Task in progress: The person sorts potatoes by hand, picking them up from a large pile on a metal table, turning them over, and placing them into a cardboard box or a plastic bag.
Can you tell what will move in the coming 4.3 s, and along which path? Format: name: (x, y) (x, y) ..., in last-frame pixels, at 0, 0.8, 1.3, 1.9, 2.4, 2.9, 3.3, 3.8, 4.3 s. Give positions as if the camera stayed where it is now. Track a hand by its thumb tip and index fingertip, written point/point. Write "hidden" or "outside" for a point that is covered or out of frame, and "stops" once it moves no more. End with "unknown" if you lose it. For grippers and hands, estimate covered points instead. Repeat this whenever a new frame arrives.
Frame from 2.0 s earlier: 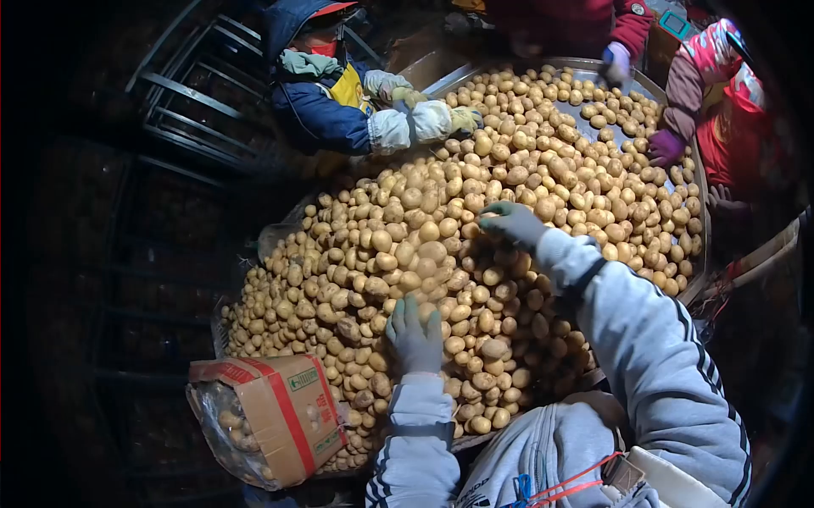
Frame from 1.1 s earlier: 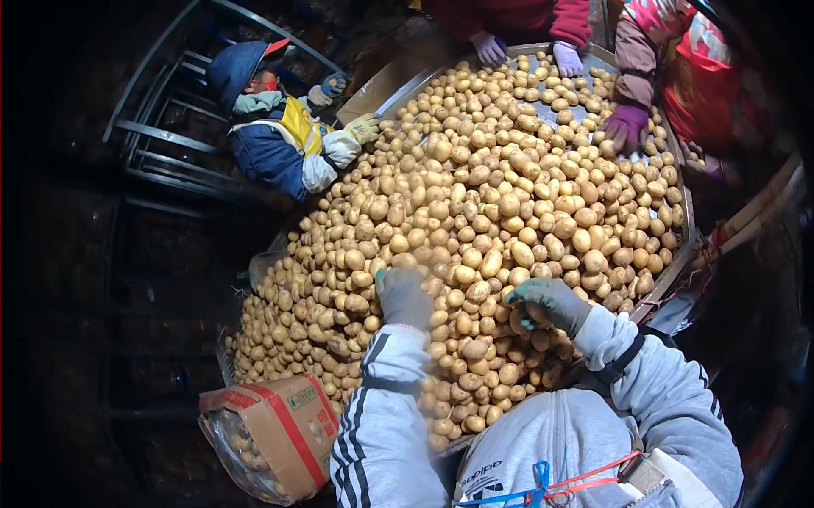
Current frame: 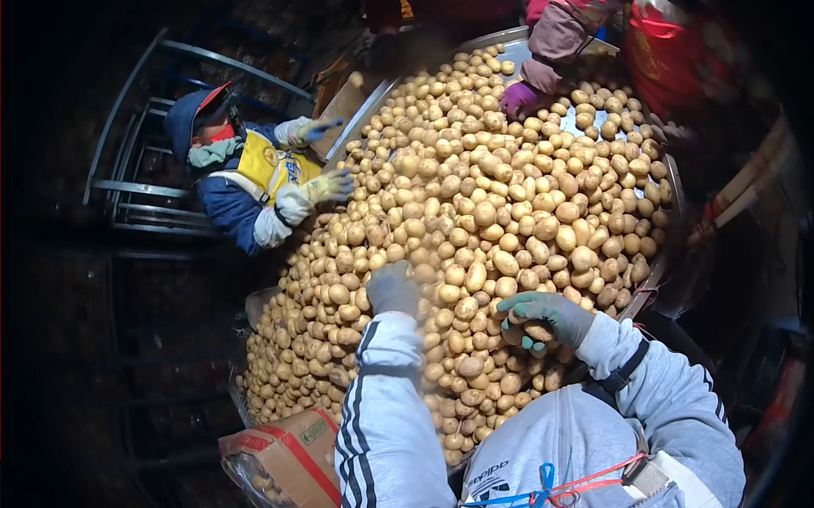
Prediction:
handful of small potatoes: (532, 333) (557, 349) (632, 367) (717, 441) (657, 485) hidden hidden hidden hidden
left hand: (408, 280)/(402, 259) (542, 331)/(531, 296) (496, 321)/(482, 290) (475, 310)/(457, 280) (475, 308)/(458, 280) (476, 308)/(457, 281) (483, 317)/(459, 282) (522, 284)/(504, 247) (549, 223)/(534, 189)
right hand: (518, 307)/(503, 311) (537, 313)/(517, 330) (628, 341)/(616, 333) (738, 418)/(730, 421) (673, 463)/(665, 472) (656, 463)/(648, 468) (647, 355)/(638, 346) (562, 280)/(581, 227) (552, 243)/(566, 192)

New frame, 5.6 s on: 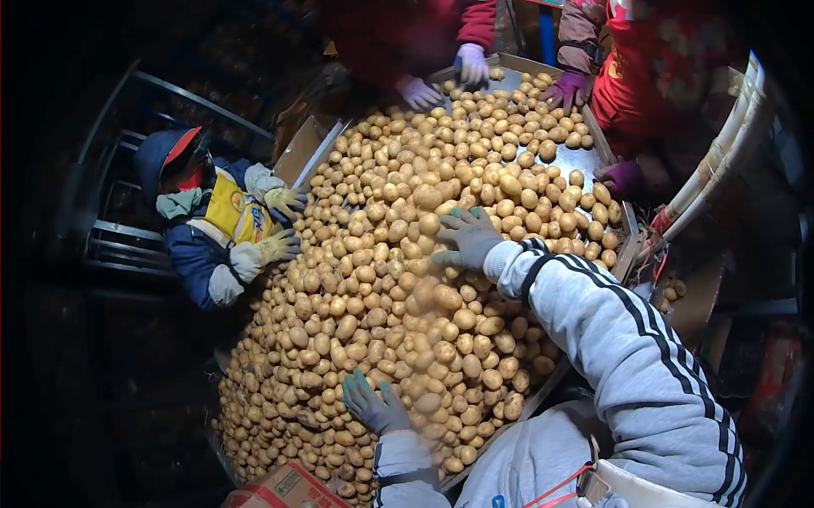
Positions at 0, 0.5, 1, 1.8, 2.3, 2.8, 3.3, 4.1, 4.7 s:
handful of small brownish potatoes: hidden hidden hidden hidden hidden (484, 221) (505, 239) (542, 273) (554, 301)
left hand: (383, 384)/(357, 371) (382, 384)/(354, 372) (378, 383)/(354, 371) (377, 383)/(354, 372) (378, 384)/(354, 373) (379, 383)/(356, 372) (380, 383)/(356, 372) (414, 322)/(398, 305) (450, 279)/(441, 259)
right hand: (437, 260)/(441, 232) (485, 241)/(486, 222) (409, 304)/(394, 276) (426, 202)/(426, 192) (417, 255)/(419, 243) (466, 202)/(462, 206) (456, 251)/(465, 244) (526, 255)/(511, 255) (551, 279)/(534, 280)

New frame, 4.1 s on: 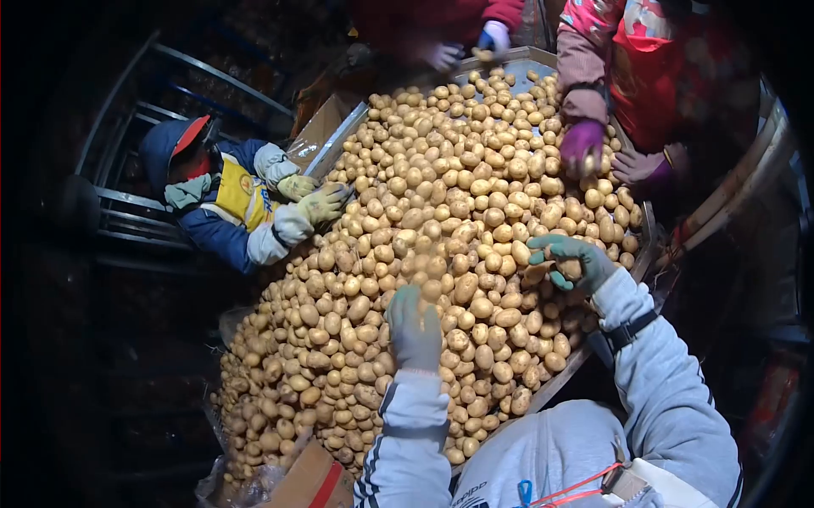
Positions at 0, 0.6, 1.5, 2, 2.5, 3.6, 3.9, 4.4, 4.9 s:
handful of small brownish potatoes: (565, 268) (573, 298) (554, 323) (537, 362) (557, 395) (665, 470) (619, 501) outside hidden
left hand: (431, 307)/(416, 289) (470, 266)/(463, 245) (454, 293)/(451, 271) (529, 352)/(521, 331) (499, 370)/(492, 349) (480, 334)/(485, 313) (481, 327)/(484, 307) (480, 325)/(484, 307) (488, 330)/(490, 313)
right hand: (550, 249)/(535, 247) (572, 275)/(555, 275) (540, 302)/(528, 308) (526, 320)/(510, 350) (549, 365)/(534, 379) (678, 452)/(665, 459) (624, 484)/(611, 493) (604, 497)/(593, 503) (613, 489)/(605, 498)

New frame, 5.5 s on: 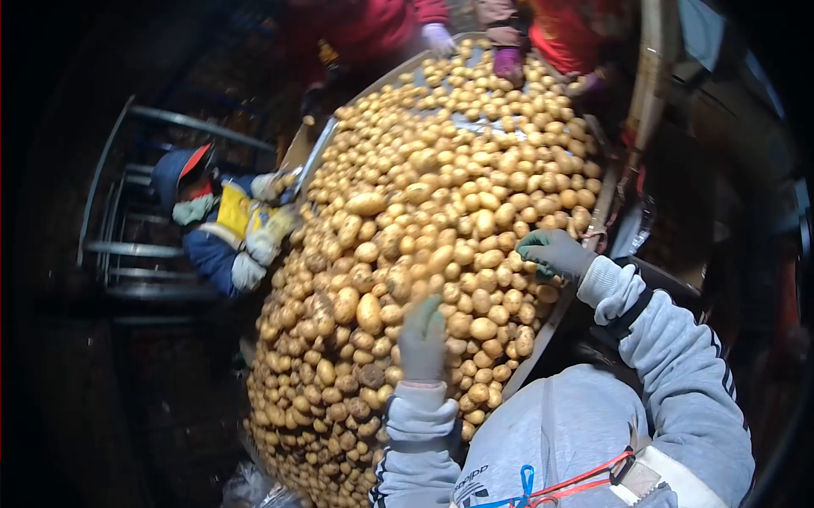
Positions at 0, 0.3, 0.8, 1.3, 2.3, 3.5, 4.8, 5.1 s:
large oblong potato with dirt patches: (323, 314) (323, 314) (323, 303) (438, 314) hidden (435, 345) (470, 363) (474, 359)
left hand: (437, 313)/(435, 298) (395, 347)/(390, 334) (319, 310)/(312, 294) (431, 311)/(411, 290) (424, 316)/(427, 300) (379, 371)/(352, 361) (441, 352)/(413, 334) (439, 341)/(423, 329)
right hand: (522, 253)/(519, 252) (480, 255)/(478, 253) (463, 252)/(461, 261) (427, 291)/(424, 316) (440, 365)/(421, 340) (416, 329)/(425, 354) (433, 348)/(432, 366) (446, 364)/(433, 361)

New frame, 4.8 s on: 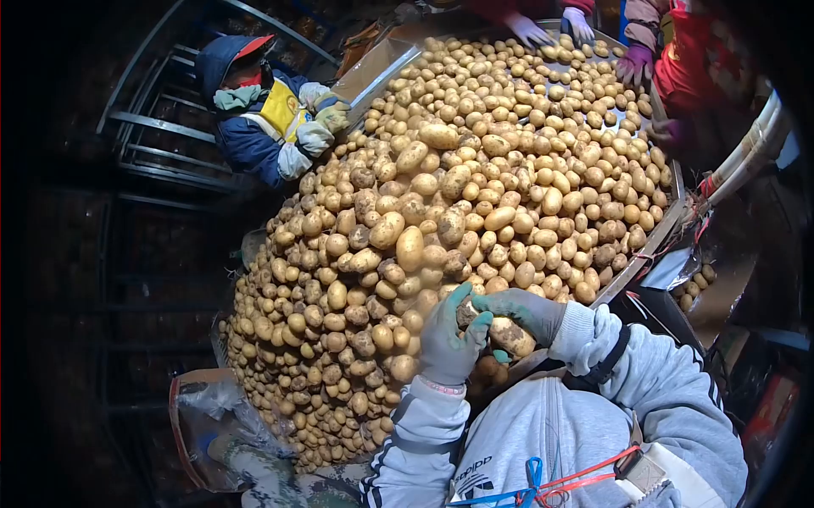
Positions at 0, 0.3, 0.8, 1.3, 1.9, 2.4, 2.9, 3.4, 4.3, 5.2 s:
large oblong potato with dirt patches: (510, 335) (521, 332) (537, 323) (540, 306) hidden hidden hidden hidden (578, 250) (662, 448)
round muddy potato: (468, 314) (482, 310) (494, 292) (504, 279) (523, 255) (515, 246) (520, 238) (524, 246) hidden hidden
left hand: (489, 314)/(463, 285) (489, 302)/(474, 283) (501, 291)/(496, 267) (503, 263)/(506, 253) (514, 243)/(516, 237) (522, 243)/(520, 237) (511, 232)/(516, 223) (521, 240)/(518, 226) (509, 216)/(503, 210) (602, 279)/(604, 264)
right hand: (480, 307)/(469, 325) (493, 329)/(476, 321) (505, 294)/(492, 298) (509, 284)/(500, 281) (522, 265)/(515, 238) (525, 263)/(518, 231) (528, 256)/(524, 223) (526, 266)/(523, 228) (579, 202)/(552, 224) (673, 429)/(669, 429)

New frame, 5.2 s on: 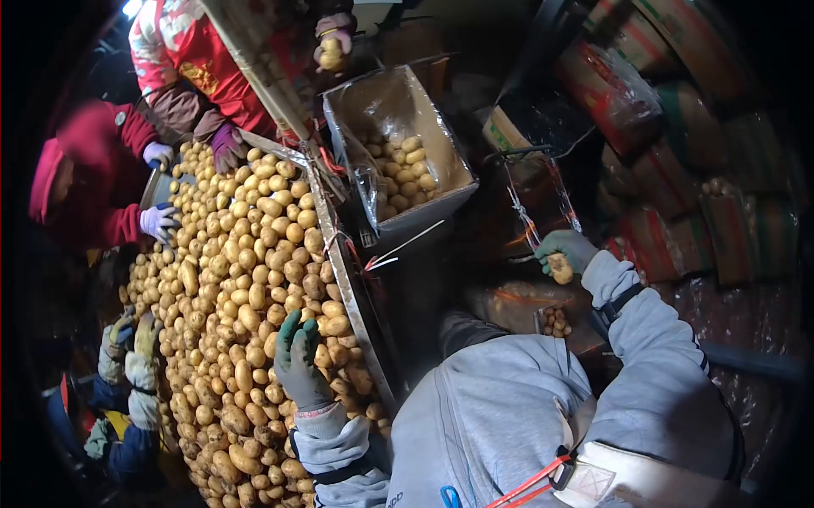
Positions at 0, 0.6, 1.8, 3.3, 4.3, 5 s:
large yellow potato with dark spots: hidden hidden (246, 411) (239, 316) (564, 287) (559, 220)
left hand: (299, 332)/(294, 315) (311, 372)/(308, 356) (248, 414)/(238, 411) (224, 345)/(226, 333) (322, 327)/(329, 309) (301, 384)/(302, 366)
right hand: (542, 249)/(540, 253) (442, 296)/(446, 302) (259, 426)/(225, 407) (231, 306)/(230, 328) (557, 288)/(559, 298) (563, 222)/(571, 235)

